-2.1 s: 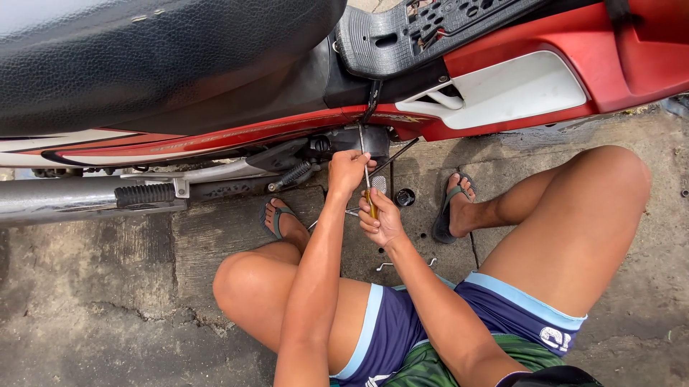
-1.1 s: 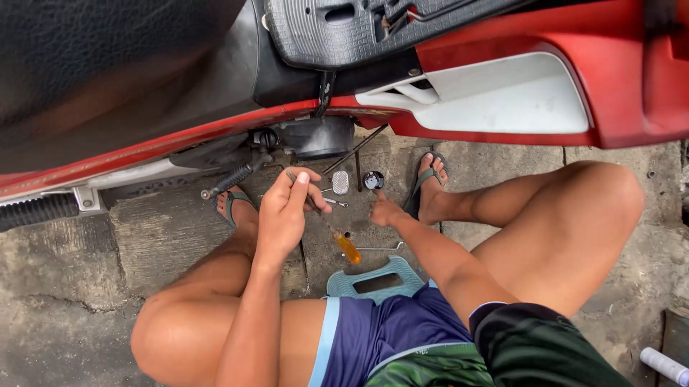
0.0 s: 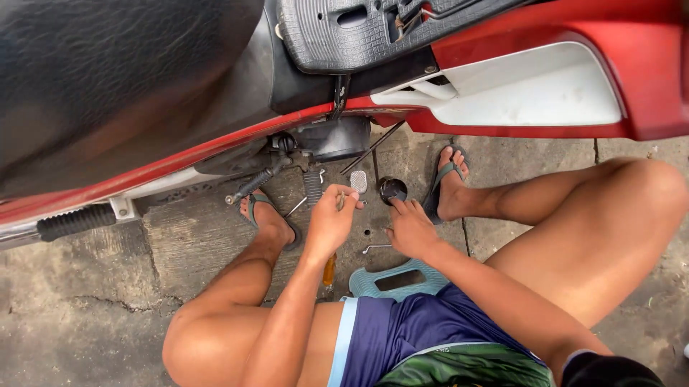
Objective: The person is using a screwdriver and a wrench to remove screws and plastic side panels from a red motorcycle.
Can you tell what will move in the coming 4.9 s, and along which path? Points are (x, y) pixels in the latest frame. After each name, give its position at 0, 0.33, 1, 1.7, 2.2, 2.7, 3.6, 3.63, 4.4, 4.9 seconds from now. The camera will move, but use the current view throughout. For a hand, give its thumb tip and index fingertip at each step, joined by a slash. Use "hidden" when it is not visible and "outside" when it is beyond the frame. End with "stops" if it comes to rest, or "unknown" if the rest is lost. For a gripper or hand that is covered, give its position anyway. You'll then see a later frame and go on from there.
orange-handled screwdriver: (334, 241) (343, 256) (345, 269) (348, 266) (347, 263) (345, 260) stops
small round black container: (393, 190) (395, 223) (395, 241) (388, 239) (397, 233) stops
left hand: (353, 197)/(355, 196) (375, 216)/(364, 200) (377, 229)/(371, 209) (379, 228)/(375, 216) (378, 224)/(374, 215) stops
right hand: (388, 229)/(392, 209) (389, 256)/(392, 234) (405, 254)/(404, 249) (384, 233)/(389, 234) (426, 219)/(426, 213) (432, 223)/(424, 211) (427, 229)/(424, 219) (427, 230)/(424, 219) (418, 223)/(416, 218) (422, 233)/(417, 219)

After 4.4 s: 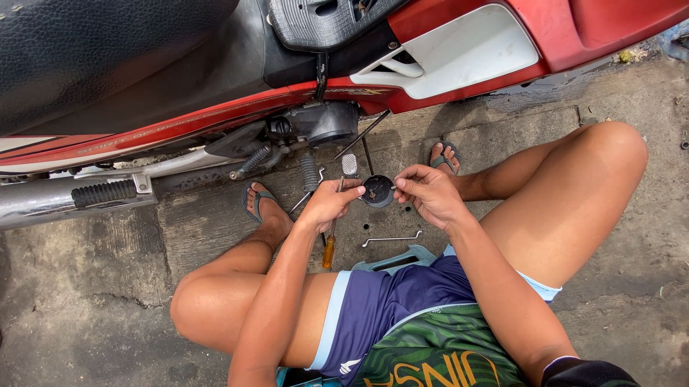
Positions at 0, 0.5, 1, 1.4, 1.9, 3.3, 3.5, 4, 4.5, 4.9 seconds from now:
orange-handled screwdriver: (334, 225) (334, 225) (334, 225) (331, 224) (300, 182) (286, 195) (295, 196) (320, 189) (321, 201) (323, 205)
small round black container: (378, 191) (378, 190) (377, 191) (391, 180) (394, 186) (390, 195) stops
small metal bolt: (394, 187) (392, 184) hidden hidden hidden (396, 162) (403, 161) (555, 33) (578, 6) outside
left hand: (363, 189)/(361, 183) (364, 189)/(361, 182) (364, 190)/(360, 183) (348, 182)/(352, 181) (294, 147)/(318, 138) (273, 152)/(290, 142) (284, 150)/(301, 141) (315, 141)/(329, 136) (316, 154)/(329, 150) (320, 160)/(335, 161)
right hand: (397, 182)/(396, 179) (399, 187)/(394, 175) (388, 183)/(399, 179) (405, 168)/(404, 165) (399, 178)/(403, 188) (398, 166)/(394, 161) (407, 167)/(404, 159) (540, 46)/(566, 19) (581, 10)/(589, 6) outside

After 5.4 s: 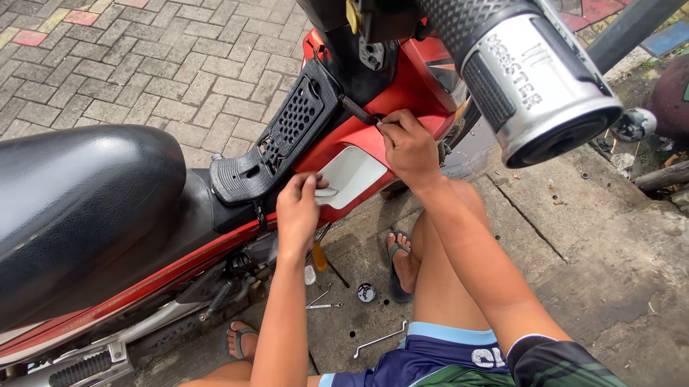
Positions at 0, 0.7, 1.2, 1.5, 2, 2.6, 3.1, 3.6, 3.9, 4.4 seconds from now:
orange-handled screwdriver: (314, 234) (364, 165) (346, 168) (360, 165) (353, 169) stops
left hand: (312, 179)/(323, 175) (359, 115)/(360, 117) (364, 112)/(363, 120) (361, 111)/(363, 118) (362, 111)/(362, 122) stops
right hand: (382, 127)/(380, 130) (386, 115)/(377, 120) (380, 122)/(382, 114) (378, 119)/(386, 126) (378, 120)/(387, 119) stops

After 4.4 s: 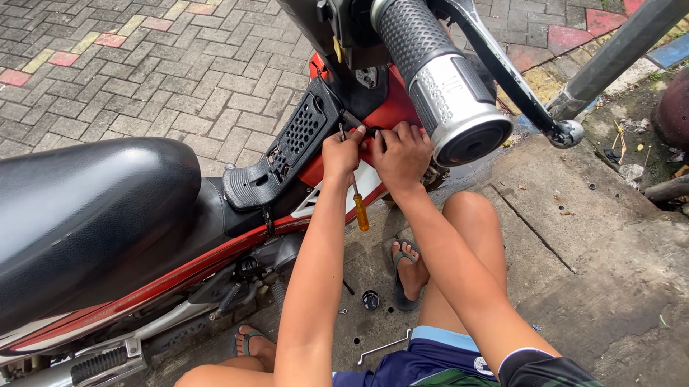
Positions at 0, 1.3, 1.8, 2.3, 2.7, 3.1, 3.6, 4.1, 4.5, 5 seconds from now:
orange-handled screwdriver: (354, 183) (314, 240) (242, 299) (201, 330) (205, 303) (211, 286) (214, 279) (226, 291) (287, 298) hidden
straight silver wrench: (329, 313) (329, 313) (329, 313) (329, 313) (329, 313) (327, 310) (333, 320) (330, 328) (363, 233) (377, 192)
left hand: (363, 128)/(363, 140) (308, 185)/(318, 195) (227, 245)/(246, 256) (178, 289)/(204, 286) (205, 270)/(227, 274) (213, 261)/(233, 263) (216, 256)/(235, 257) (229, 256)/(246, 259) (296, 257)/(309, 261) (376, 170)/(369, 167)
right hand: (380, 131)/(383, 135) (378, 134)/(380, 135) (370, 141)/(371, 137) (312, 351)/(315, 347) (352, 340)/(351, 327) (342, 335)/(344, 325) (352, 327)/(353, 327) (354, 337)/(349, 340) (379, 260)/(368, 262) (375, 207)/(374, 188)

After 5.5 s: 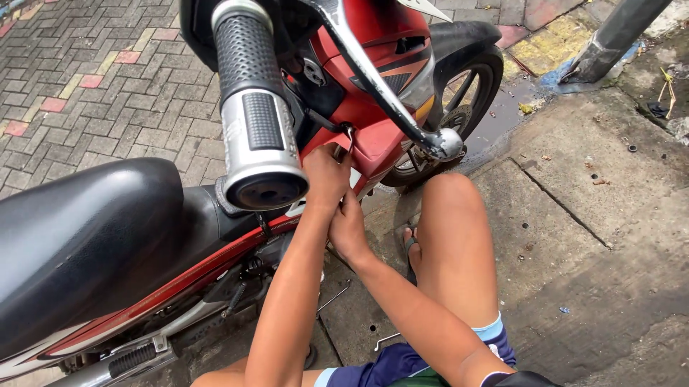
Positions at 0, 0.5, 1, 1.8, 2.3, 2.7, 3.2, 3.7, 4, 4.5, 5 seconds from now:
orange-handled screwdriver: hidden hidden hidden hidden hidden hidden (291, 176) (291, 181) (288, 181) (274, 209) (257, 239)
straight silver wrench: (349, 148) (332, 154) (347, 158) (337, 147) (329, 140) (350, 140) (352, 143) (328, 136) (317, 132) (328, 137) (327, 145)
left hand: (349, 155)/(343, 159) (281, 139)/(281, 137) (286, 157)/(282, 154) (266, 156)/(286, 112) (305, 149)/(311, 127) (302, 144)/(299, 133) (332, 143)/(319, 125) (332, 147)/(338, 131) (327, 140)/(327, 133) (298, 167)/(269, 151) (260, 199)/(240, 187)
right hand: (332, 201)/(333, 173) (300, 169)/(311, 148) (321, 191)/(336, 164) (341, 168)/(339, 162) (295, 168)/(298, 163) (375, 154)/(373, 150) (369, 159)/(364, 156) (365, 134)/(367, 131) (363, 137)/(367, 132) (342, 128)/(351, 122) (351, 138)/(356, 139)

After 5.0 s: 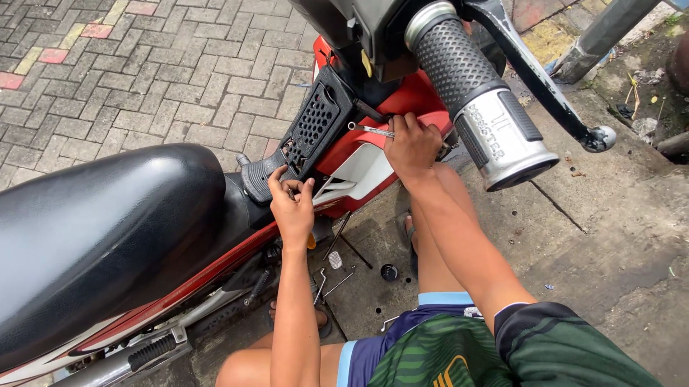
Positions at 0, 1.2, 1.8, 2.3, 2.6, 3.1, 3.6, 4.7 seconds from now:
orange-handled screwdriver: (303, 220) (343, 236) (344, 237) (342, 240) (346, 240) (341, 213) (337, 177) (327, 191)
straight silver wrench: (372, 130) (373, 135) (371, 140) (374, 138) (370, 143) (372, 142) (376, 155) (386, 134)
left hand: (305, 181)/(284, 169) (345, 200)/(330, 188) (348, 201)/(336, 190) (347, 203)/(338, 194) (354, 202)/(347, 194) (345, 172)/(340, 164) (352, 125)/(354, 127) (339, 144)/(338, 132)
right hand: (391, 124)/(395, 125) (396, 118)/(394, 117) (392, 126)/(395, 109) (393, 123)/(394, 114) (395, 126)/(398, 125) (391, 121)/(403, 126) (433, 136)/(444, 139) (410, 149)/(416, 145)

